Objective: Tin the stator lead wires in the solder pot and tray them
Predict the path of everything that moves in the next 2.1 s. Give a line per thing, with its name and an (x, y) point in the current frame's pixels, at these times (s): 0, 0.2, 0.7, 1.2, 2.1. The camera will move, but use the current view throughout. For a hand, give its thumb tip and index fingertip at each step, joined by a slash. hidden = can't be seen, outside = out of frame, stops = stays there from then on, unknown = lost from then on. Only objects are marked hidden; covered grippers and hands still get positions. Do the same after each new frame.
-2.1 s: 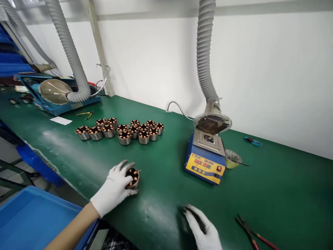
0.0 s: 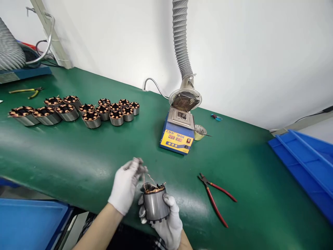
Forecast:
steel stator with copper windings: (156, 203) (159, 197) (156, 207) (148, 198) (146, 200)
left hand: (142, 158)/(142, 163) (153, 205)/(151, 172) (145, 171)/(146, 166) (148, 177)/(150, 171) (145, 170)/(143, 169)
right hand: (163, 192)/(145, 193) (168, 186)/(151, 186) (163, 195)/(143, 194) (134, 205)/(159, 180) (135, 208)/(156, 181)

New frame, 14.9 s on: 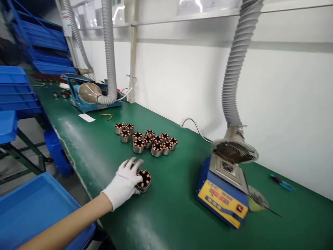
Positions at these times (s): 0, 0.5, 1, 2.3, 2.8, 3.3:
steel stator with copper windings: (130, 185) outside outside outside outside outside
steel stator with copper windings: (143, 181) (151, 178) stops
left hand: (139, 190)/(138, 182) outside outside outside outside/(179, 231) (194, 233)/(190, 242)

